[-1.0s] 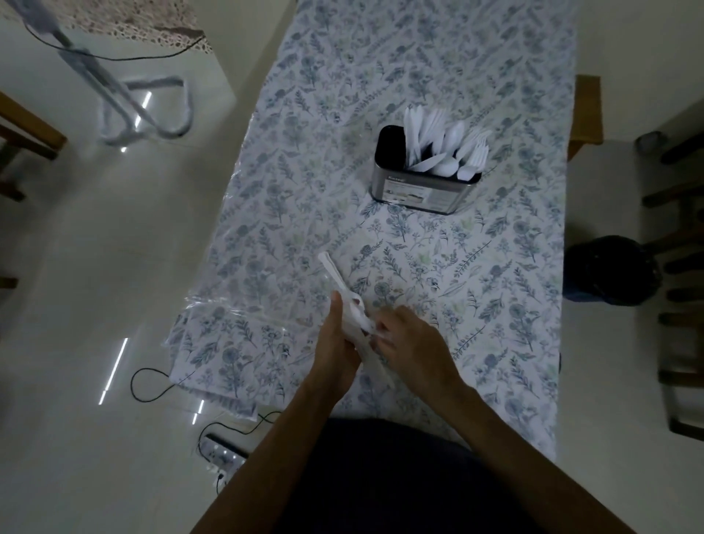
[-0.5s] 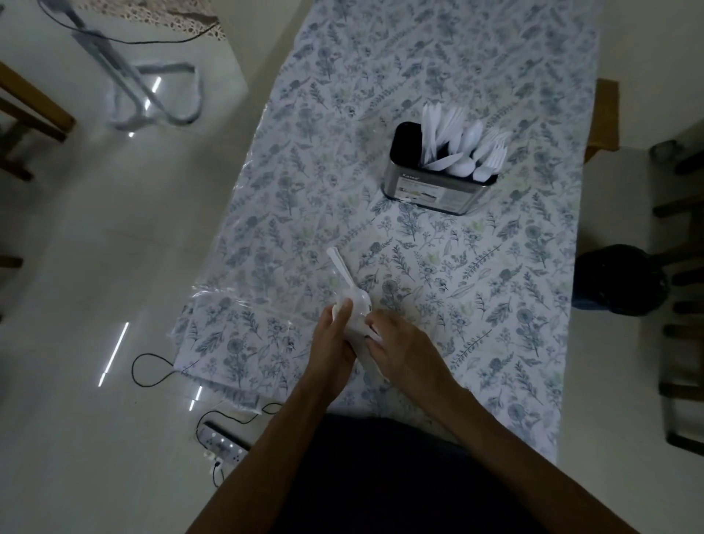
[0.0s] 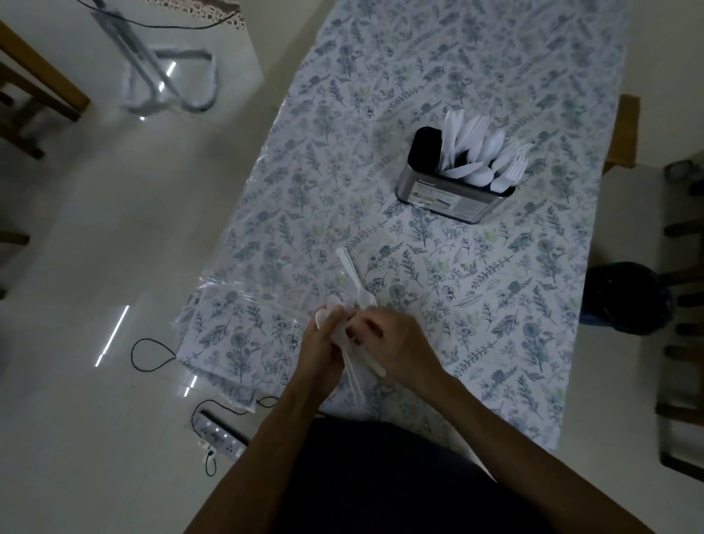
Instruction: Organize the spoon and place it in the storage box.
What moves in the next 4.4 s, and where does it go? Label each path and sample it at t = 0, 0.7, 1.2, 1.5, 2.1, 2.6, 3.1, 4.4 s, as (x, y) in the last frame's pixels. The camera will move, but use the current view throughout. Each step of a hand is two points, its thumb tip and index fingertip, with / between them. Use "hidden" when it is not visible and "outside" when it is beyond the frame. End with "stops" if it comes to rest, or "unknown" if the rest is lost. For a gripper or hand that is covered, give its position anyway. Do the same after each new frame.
bunch of white plastic spoons: (347, 344) (382, 287) (455, 332) (453, 347) (485, 318) (548, 208) (516, 151) (523, 124)
left hand: (346, 309)/(350, 306) (408, 279)/(391, 278) (462, 302)/(462, 321) (464, 307)/(467, 332) (462, 289)/(470, 288) (471, 194)/(472, 182) (460, 177)/(468, 158) (451, 155)/(446, 152)
right hand: (356, 319)/(360, 329) (431, 336)/(433, 336) (446, 339)/(456, 311) (455, 347)/(461, 331) (457, 323)/(454, 324) (526, 202)/(532, 213) (505, 142)/(511, 153) (508, 112)/(516, 123)

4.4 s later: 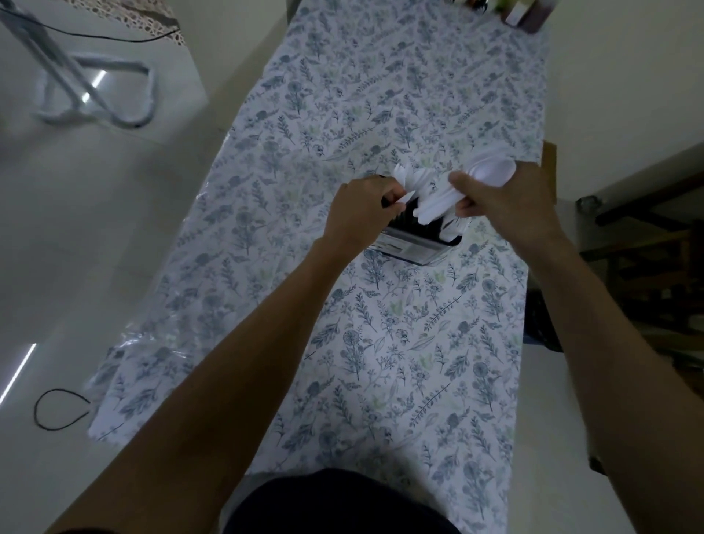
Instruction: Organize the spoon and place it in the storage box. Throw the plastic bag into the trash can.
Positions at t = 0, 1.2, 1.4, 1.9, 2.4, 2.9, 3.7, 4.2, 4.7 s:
bunch of white plastic spoons: (468, 185) (426, 195) (433, 205) stops
clear plastic bag: (204, 286) (204, 286) (204, 286) (204, 286) (258, 357) (229, 363) (272, 362) (367, 401) (601, 473)
left hand: (401, 206)/(397, 202) (385, 250)/(383, 232) (374, 288)/(369, 265) (299, 376)/(276, 336) (194, 366)/(174, 342) (145, 302)/(151, 309) (188, 306)/(179, 267) (309, 352)/(305, 345) (507, 364)/(506, 350)
right hand: (454, 175)/(462, 183) (398, 243)/(427, 201) (404, 241)/(434, 199) (343, 403)/(366, 367) (324, 337)/(349, 327) (315, 339)/(313, 342) (351, 401)/(374, 345) (440, 464)/(444, 456) outside

